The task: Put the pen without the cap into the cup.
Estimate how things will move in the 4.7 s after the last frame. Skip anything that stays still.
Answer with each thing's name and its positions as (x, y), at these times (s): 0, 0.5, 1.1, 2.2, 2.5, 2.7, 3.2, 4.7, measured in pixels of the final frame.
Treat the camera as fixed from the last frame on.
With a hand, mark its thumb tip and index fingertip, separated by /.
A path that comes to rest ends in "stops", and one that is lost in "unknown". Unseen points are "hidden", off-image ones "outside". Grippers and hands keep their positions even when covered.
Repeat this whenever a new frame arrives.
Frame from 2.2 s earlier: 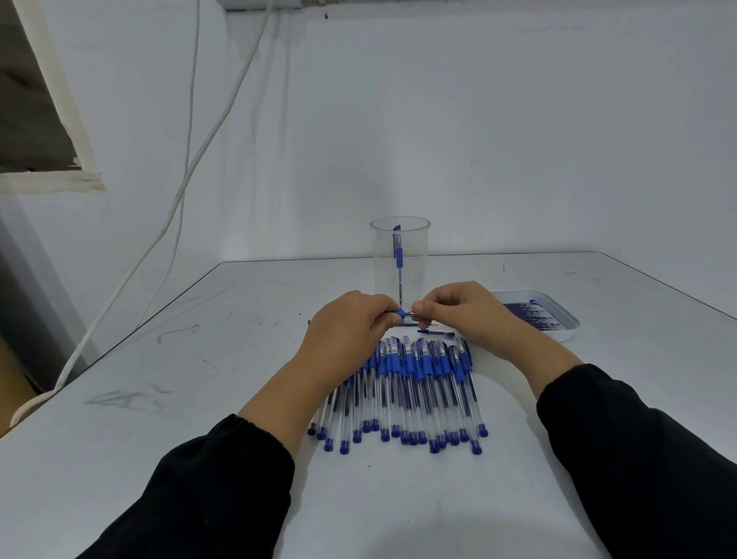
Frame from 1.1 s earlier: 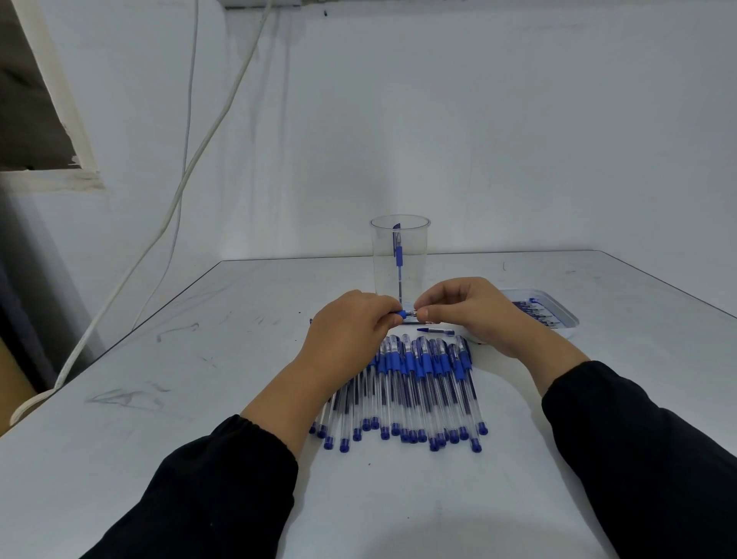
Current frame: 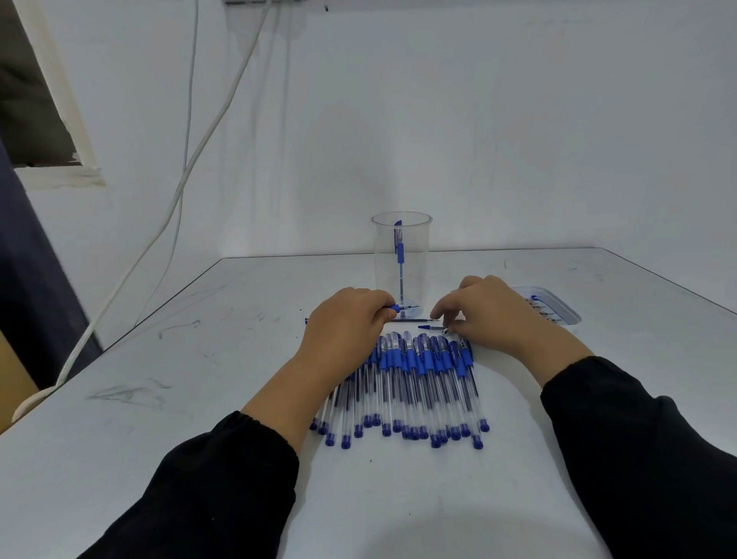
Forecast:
clear pen with blue grip: (395, 308) (395, 308) (395, 309) (387, 304) (374, 299) (361, 292) (366, 290) (398, 305)
blue ink refill: (409, 307) (409, 307) (409, 308) (409, 303) (424, 297) (440, 296) (405, 315) (409, 320)
left hand: (390, 297)/(393, 296) (390, 299)/(393, 297) (392, 299)/(393, 296) (380, 296)/(391, 287) (364, 292)/(377, 285) (349, 286)/(361, 277) (354, 286)/(367, 278) (387, 298)/(401, 290)
right hand: (444, 313)/(424, 309) (444, 310)/(424, 309) (436, 322)/(423, 322) (423, 299)/(415, 297) (453, 292)/(447, 294) (470, 291)/(464, 293) (435, 297)/(422, 302) (492, 298)/(483, 301)

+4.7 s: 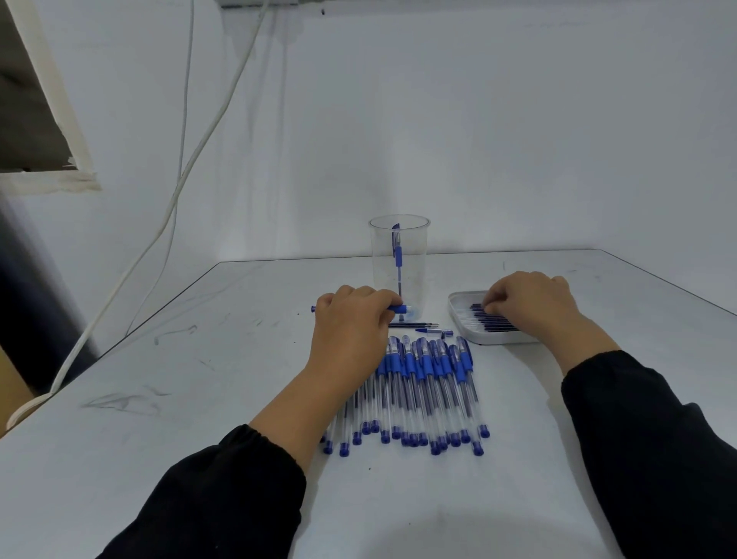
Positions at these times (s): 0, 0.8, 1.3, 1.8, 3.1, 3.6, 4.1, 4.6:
clear pen with blue grip: (396, 309) (397, 313) (396, 303) (395, 302) (376, 296) (396, 307) stops
blue ink refill: hidden (496, 324) (459, 296) (443, 300) (422, 292) (416, 306) stops
left hand: (386, 303)/(400, 294) (387, 305)/(400, 295) (384, 297)/(395, 287) (384, 296)/(393, 282) (364, 289)/(375, 281) (387, 298)/(397, 288) stops
right hand: (491, 301)/(482, 304) (498, 320)/(494, 319) (459, 296)/(452, 298) (448, 295)/(439, 297) (460, 296)/(459, 294) (432, 304)/(425, 313) (438, 320)/(433, 319) (435, 311)/(433, 313)

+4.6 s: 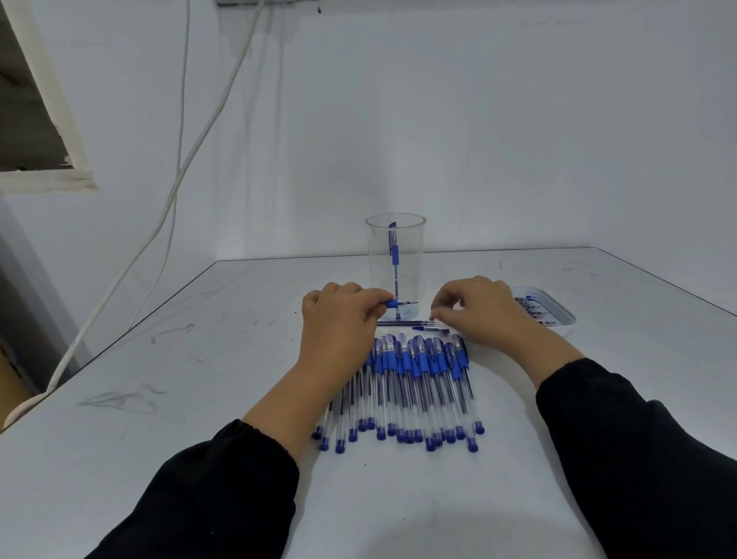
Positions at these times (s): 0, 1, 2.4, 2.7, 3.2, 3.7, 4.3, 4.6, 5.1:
clear pen cap with blue clip: (431, 330) (431, 330) (431, 330) (431, 330) (431, 330) (428, 328) (417, 305) (409, 305) (415, 306)
small metal pen tip cone: (432, 317) (411, 300) (414, 299) (411, 299) (408, 296) (409, 297) (393, 304) hidden hidden
left hand: (378, 295)/(389, 284) (381, 294)/(392, 283) (390, 296)/(399, 283) (389, 296)/(398, 282) (379, 293)/(389, 280) (382, 294)/(390, 281) (366, 296)/(377, 287) (371, 297)/(382, 289) (410, 306)/(403, 285)
right hand: (431, 309)/(429, 311) (414, 305)/(412, 296) (412, 280)/(411, 314) (407, 295)/(408, 304) (430, 306)/(427, 308) (433, 320)/(428, 317) (427, 294)/(420, 296) (416, 294)/(409, 295) (416, 295)/(416, 298)

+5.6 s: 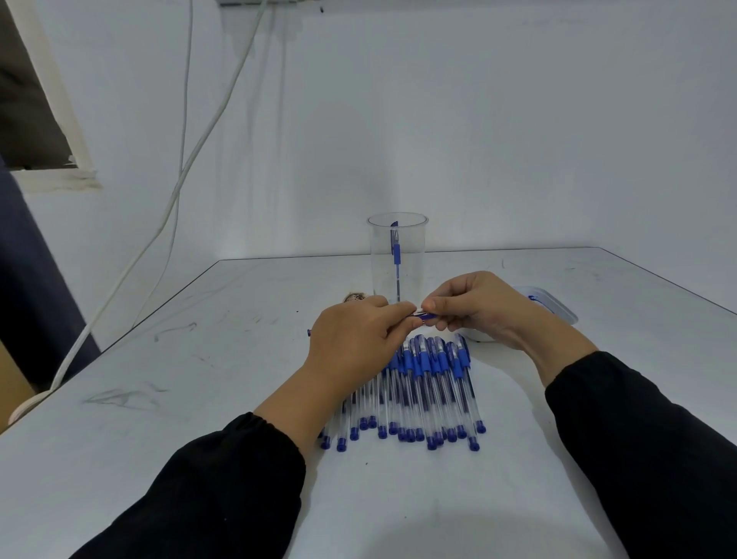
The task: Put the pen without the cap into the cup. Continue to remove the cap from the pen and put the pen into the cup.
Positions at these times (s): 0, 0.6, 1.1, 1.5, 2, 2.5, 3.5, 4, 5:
clear pen with blue grip: (405, 313) (415, 252) (419, 219) (408, 261) stops
clear pen cap with blue clip: (425, 315) (454, 234) (443, 181) (417, 231) stops
clear pen with blue grip: hidden hidden hidden hidden hidden hidden (389, 315) (387, 314) (367, 311)
clear pen cap with blue clip: hidden hidden hidden hidden hidden hidden (413, 305) (417, 310) (433, 322)
left hand: (420, 312)/(414, 311) (389, 274)/(379, 252) (398, 276)/(366, 261) (395, 281)/(370, 262) (371, 305)/(366, 302) (441, 352)/(402, 359) (397, 322)/(396, 306) (413, 306)/(414, 311) (388, 300)/(388, 301)
right hand: (421, 306)/(423, 312) (451, 232)/(458, 223) (442, 178)/(440, 169) (422, 213)/(412, 219) (459, 259)/(451, 259) (449, 300)/(440, 300) (421, 302)/(422, 296) (420, 315)/(413, 305) (438, 315)/(435, 311)

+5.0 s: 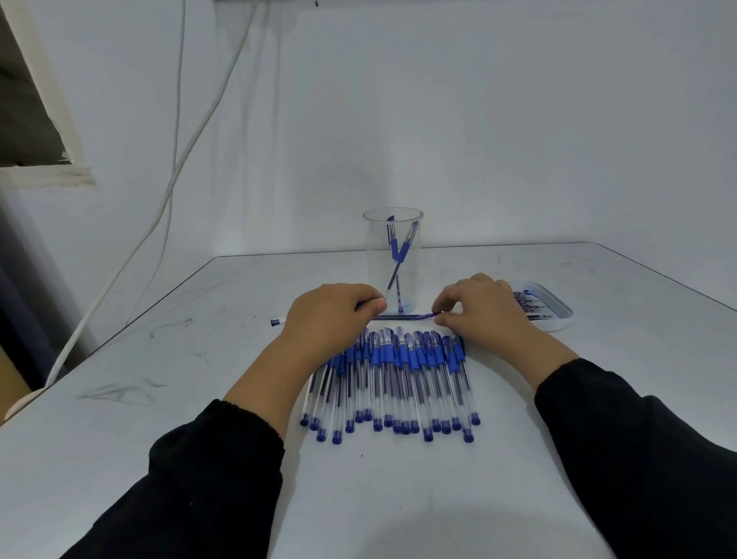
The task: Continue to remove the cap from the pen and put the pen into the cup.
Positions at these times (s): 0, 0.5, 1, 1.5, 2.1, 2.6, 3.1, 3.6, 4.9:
clear pen with blue grip: (363, 305) (365, 305) (378, 305) (378, 305) (380, 305) (380, 304) (382, 304) (374, 302) (386, 303)
small metal pen tip cone: hidden (387, 303) (399, 304) (400, 305) (402, 305) (404, 305) (407, 304) (431, 299) (438, 327)
left hand: (383, 294)/(383, 295) (381, 297)/(381, 297) (394, 303)/(398, 302) (394, 297)/(395, 301) (396, 299)/(397, 302) (395, 298)/(396, 302) (398, 298)/(398, 302) (389, 292)/(389, 295) (381, 294)/(394, 288)
right hand: (433, 309)/(431, 305) (437, 308)/(432, 303) (396, 299)/(398, 313) (400, 299)/(400, 312) (400, 303)/(401, 299) (406, 299)/(403, 302) (408, 298)/(405, 302) (432, 294)/(423, 291) (409, 296)/(403, 288)

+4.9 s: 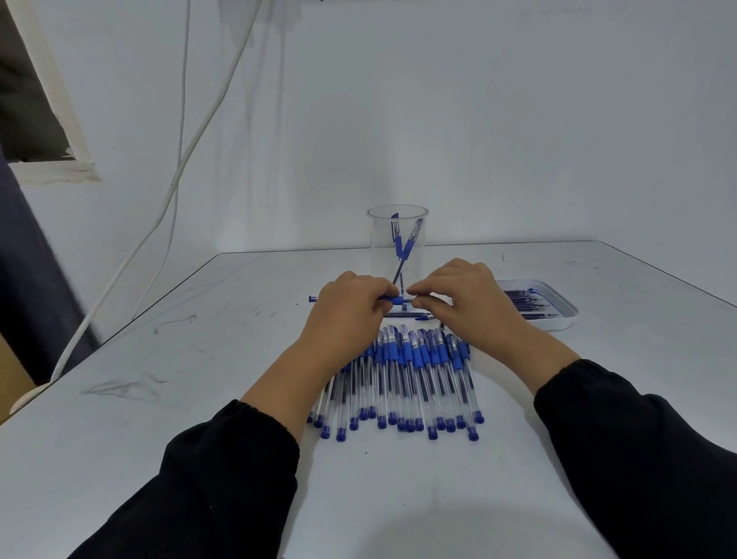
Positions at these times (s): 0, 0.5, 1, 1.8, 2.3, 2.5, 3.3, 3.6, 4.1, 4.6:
clear pen with blue grip: (390, 301) (370, 293) (359, 286) (365, 287) (366, 287) (365, 287) (390, 295) stops
blue ink refill: (408, 300) (421, 291) (407, 301) (404, 310) (398, 312) (400, 313) (407, 314) stops
left hand: (386, 292)/(398, 285) (360, 284)/(373, 280) (348, 278)/(360, 273) (355, 279)/(366, 277) (355, 278)/(367, 275) (356, 279)/(368, 276) (381, 286)/(393, 282) (385, 292)/(397, 288) (381, 289)/(395, 282) (379, 290)/(390, 282)
right hand: (413, 294)/(407, 285) (450, 284)/(444, 285) (433, 286)/(426, 289) (429, 291)/(420, 292) (421, 291)/(424, 289) (419, 297)/(426, 297) (482, 294)/(480, 295) (488, 313)/(484, 313) (488, 304)/(483, 305) (484, 310)/(480, 308)

